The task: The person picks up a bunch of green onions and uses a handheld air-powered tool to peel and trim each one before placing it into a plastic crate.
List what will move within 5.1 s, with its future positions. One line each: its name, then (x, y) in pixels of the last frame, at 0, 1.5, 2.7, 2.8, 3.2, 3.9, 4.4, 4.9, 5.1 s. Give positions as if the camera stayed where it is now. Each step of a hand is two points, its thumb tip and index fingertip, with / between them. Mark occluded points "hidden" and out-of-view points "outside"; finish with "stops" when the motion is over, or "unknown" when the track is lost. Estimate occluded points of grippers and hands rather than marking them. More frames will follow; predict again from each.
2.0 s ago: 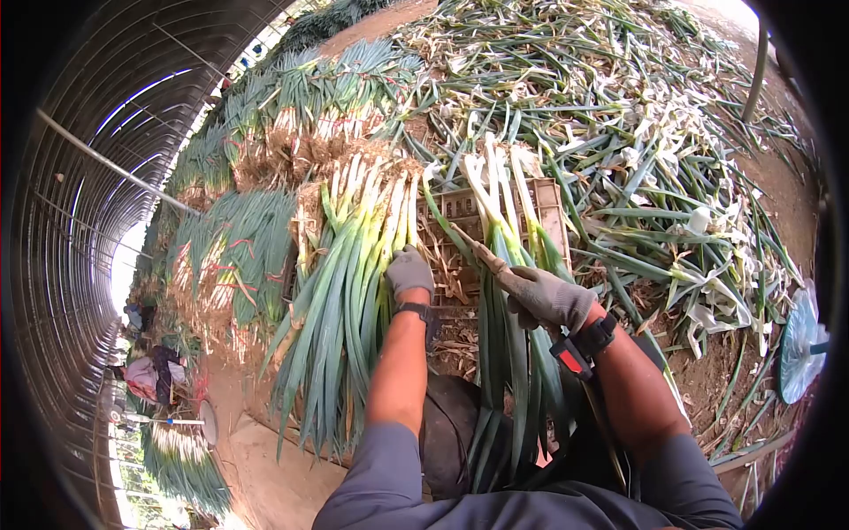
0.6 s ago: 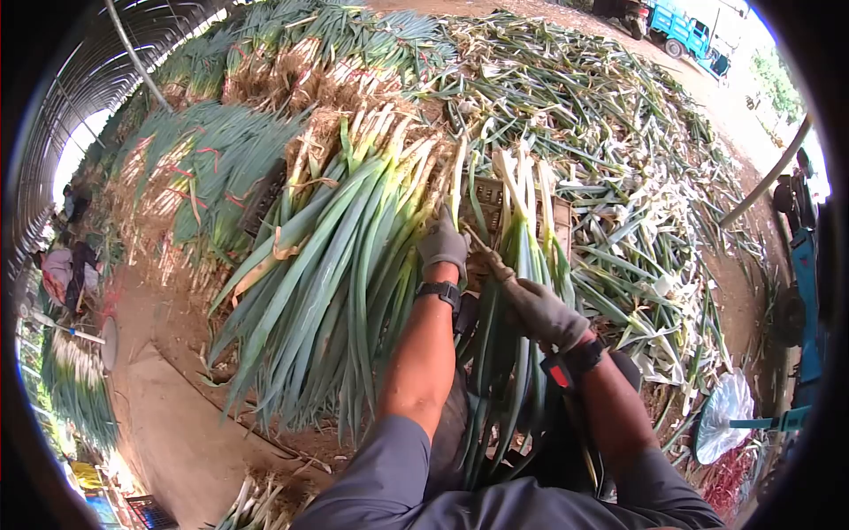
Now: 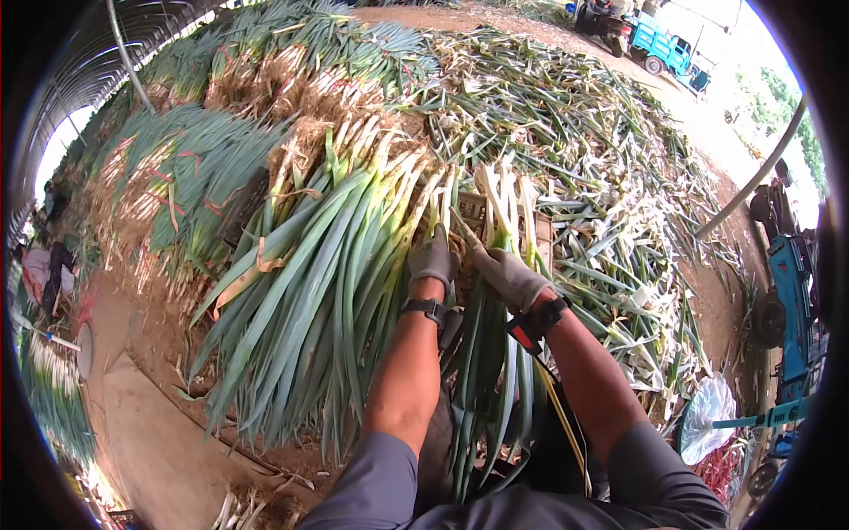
air peeling gun with metal nozzle: (479, 252) (494, 242) (456, 251) (454, 242) (450, 214) (539, 253) (601, 244) (607, 248) (607, 253)
slender green onion: (439, 258) (446, 255) (449, 274) (449, 274) (449, 274) hidden hidden hidden hidden
large green onion with loose outer leaf: (403, 252) (403, 252) (410, 265) (409, 264) (403, 266) (482, 223) (565, 209) (636, 145) (560, 245)
left hand: (454, 256)/(436, 229) (464, 244)/(463, 239) (420, 253)/(413, 246) (421, 253)/(411, 243) (420, 259)/(408, 248) (482, 209)/(469, 171) (547, 158)/(520, 140) (598, 72)/(576, 73) (534, 188)/(520, 189)
right hand: (474, 246)/(483, 276) (492, 242)/(491, 264) (455, 260)/(465, 281) (453, 249)/(463, 268) (441, 208)/(454, 237) (557, 267)/(531, 288) (607, 250)/(586, 258) (612, 246)/(595, 257) (610, 253)/(591, 263)

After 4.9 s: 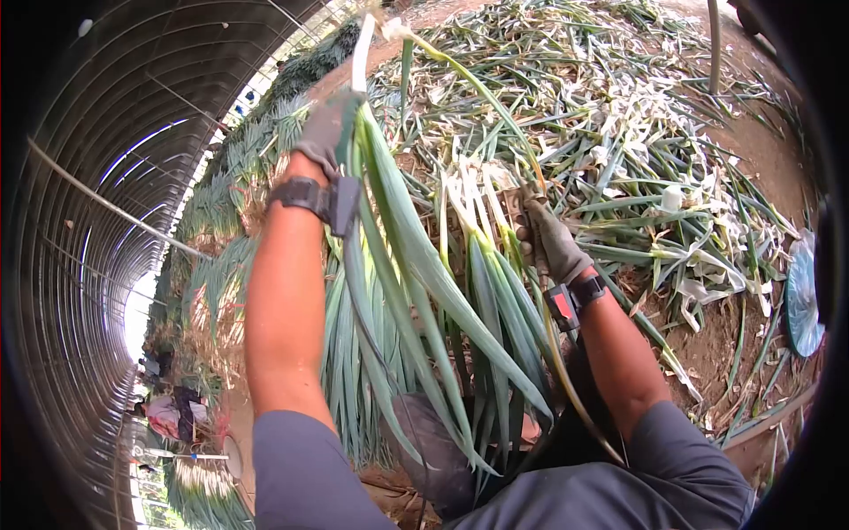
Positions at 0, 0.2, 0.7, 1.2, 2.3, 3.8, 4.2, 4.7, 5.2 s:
air peeling gun with metal nozzle: (529, 205) (527, 211) (455, 235) (450, 235) (445, 279) (416, 248) (433, 270) (450, 253) (438, 291)
large green onion with loose outer leaf: (378, 166) (444, 246) (446, 265) (446, 265) hidden hidden hidden hidden hidden
long green onion: hidden hidden (342, 273) (336, 268) (415, 299) (403, 317) (374, 314) (441, 279) (433, 274)
left hand: (369, 103)/(369, 111) (437, 198)/(437, 202) (356, 270)/(342, 260) (347, 261)/(338, 256) (414, 283)/(406, 272) (427, 301)/(411, 287) (394, 284)/(388, 265) (433, 267)/(432, 257) (413, 291)/(399, 288)
right hand: (531, 201)/(523, 220) (528, 210)/(518, 229) (462, 240)/(462, 261) (455, 243)/(457, 263) (444, 283)/(466, 300) (406, 247)/(433, 269) (442, 275)/(452, 294) (451, 256)/(459, 279) (434, 294)/(457, 310)

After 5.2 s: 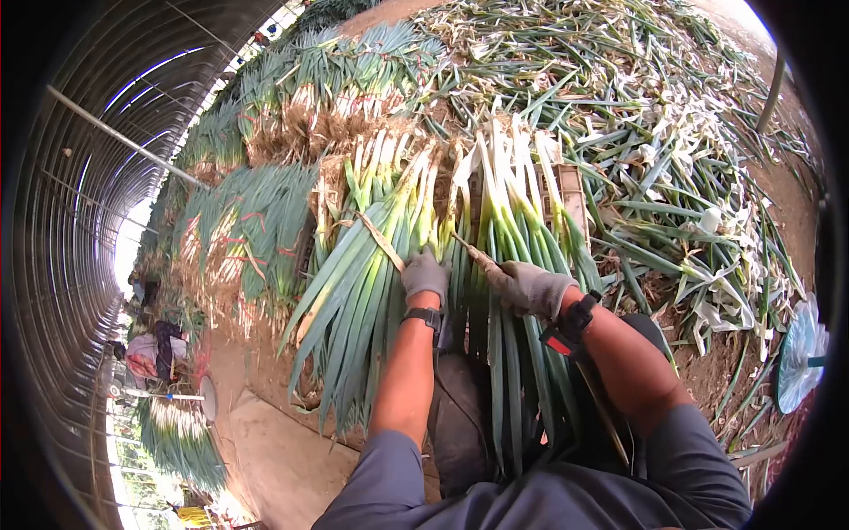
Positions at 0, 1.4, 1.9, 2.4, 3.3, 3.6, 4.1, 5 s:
air peeling gun with metal nozzle: (487, 265) (488, 239) (487, 222) (481, 230) (477, 220) (501, 222) (549, 205) (486, 267)
thin green onion: (427, 258) (437, 230) (436, 231) (446, 270) (449, 272) (427, 235) (526, 251) (519, 261)
left hand: (445, 256)/(427, 249) (448, 214)/(432, 205) (446, 223)/(432, 202) (458, 279)/(446, 248) (458, 269)/(444, 258) (437, 216)/(428, 211) (527, 234)/(524, 218) (467, 257)/(460, 257)
right hand: (485, 269)/(502, 290) (489, 242)/(500, 271) (485, 221)/(494, 259) (479, 230)/(496, 268) (473, 206)/(487, 244) (499, 213)/(516, 257) (552, 208)/(552, 245) (491, 273)/(510, 286)

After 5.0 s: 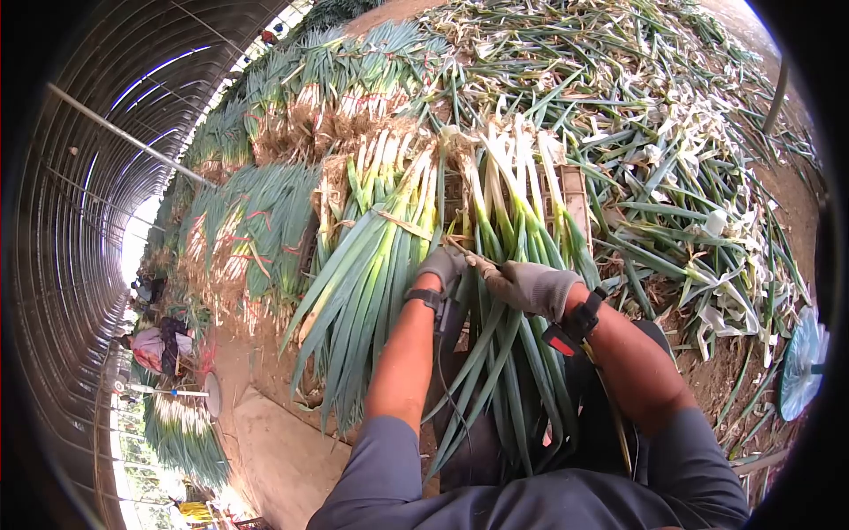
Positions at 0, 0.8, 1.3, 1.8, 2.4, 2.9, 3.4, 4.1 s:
air peeling gun with metal nozzle: (483, 269) (486, 241) (484, 239) (472, 221) (469, 220) (539, 208) (562, 212) (519, 222)
leafy green onion: (436, 258) (424, 230) (456, 254) (448, 273) (441, 286) (448, 210) (528, 230) (516, 230)
left hand: (467, 259)/(460, 258) (431, 217)/(415, 201) (462, 241)/(448, 220) (459, 266)/(446, 241) (449, 282)/(438, 261) (447, 177)/(431, 156) (529, 216)/(510, 197) (507, 229)/(497, 215)
right hand: (487, 275)/(508, 289) (485, 245)/(495, 274) (483, 238)/(499, 255) (469, 220)/(488, 227) (466, 214)/(485, 237) (532, 200)/(532, 216) (563, 216)/(557, 219) (518, 226)/(517, 238)

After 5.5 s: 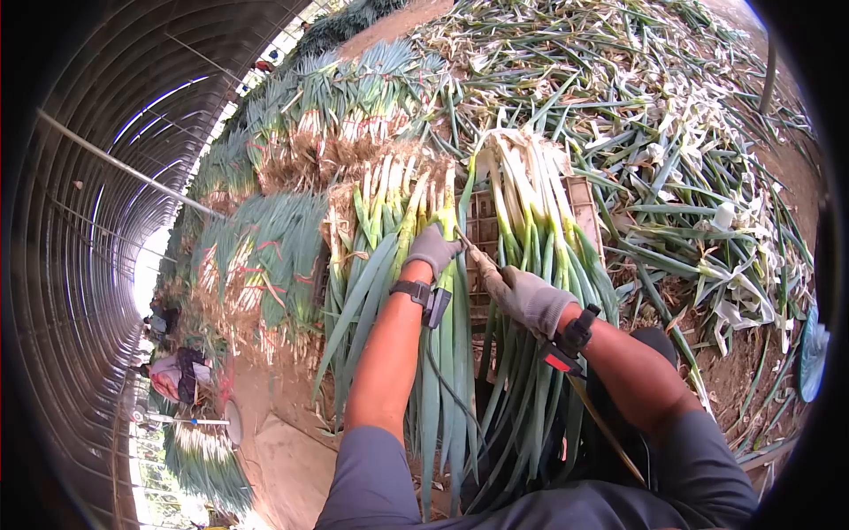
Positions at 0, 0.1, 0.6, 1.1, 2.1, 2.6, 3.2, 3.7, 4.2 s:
air peeling gun with metal nozzle: (486, 268) (485, 266) (485, 289) (482, 267) (487, 261) (556, 192) (552, 209) (482, 269) (482, 261)
thick green onion: (447, 258) (450, 265) (446, 284) (459, 306) (433, 291) (451, 196) (524, 262) stops
slender green onion: hidden hidden hidden hidden hidden hidden hidden (406, 262) (413, 243)
left hand: (461, 244)/(442, 234) (466, 249)/(444, 240) (467, 271)/(442, 260) (471, 294)/(455, 277) (455, 298)/(421, 261) (480, 157)/(443, 122) (530, 247)/(519, 238) (427, 265)/(418, 261) (445, 234)/(428, 233)
right hand: (487, 271)/(504, 295) (486, 271)/(504, 293) (484, 293)/(505, 305) (477, 262)/(500, 291) (487, 267)/(495, 294) (570, 211)/(548, 235) (553, 219)/(552, 256) (484, 273)/(504, 310) (487, 264)/(500, 301)

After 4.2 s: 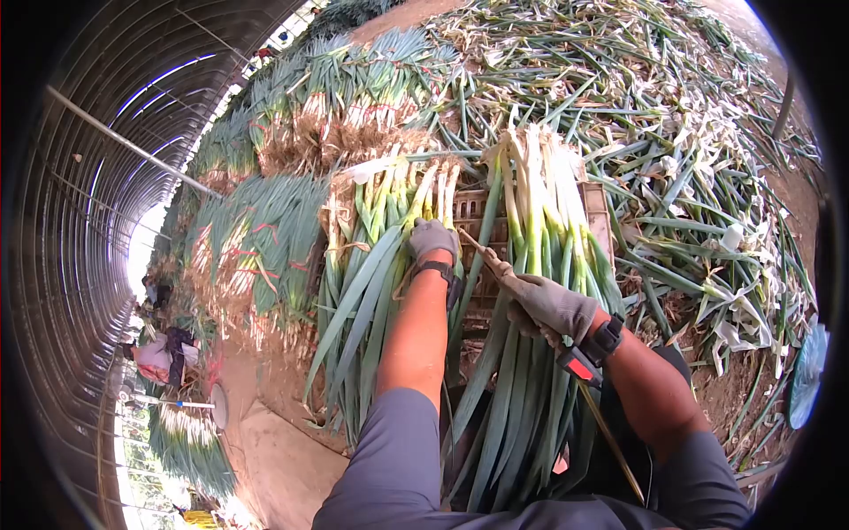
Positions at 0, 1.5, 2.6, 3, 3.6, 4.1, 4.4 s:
air peeling gun with metal nozzle: (497, 266) (531, 240) (515, 305) (488, 333) (462, 306) (489, 288) (563, 298)
slender green onion: (418, 238) (414, 195) (463, 289) (466, 315) (454, 349) (433, 329) (442, 286)
left hand: (452, 231)/(434, 228) (431, 177)/(418, 175) (479, 276)/(461, 261) (477, 301)/(465, 288) (466, 335)/(460, 324) (441, 329)/(435, 315) (452, 274)/(437, 253)
right hand: (503, 270)/(512, 309) (538, 255)/(542, 295) (514, 314)/(532, 333) (478, 341)/(507, 350) (449, 313)/(484, 313) (485, 307)/(493, 311) (577, 311)/(556, 311)

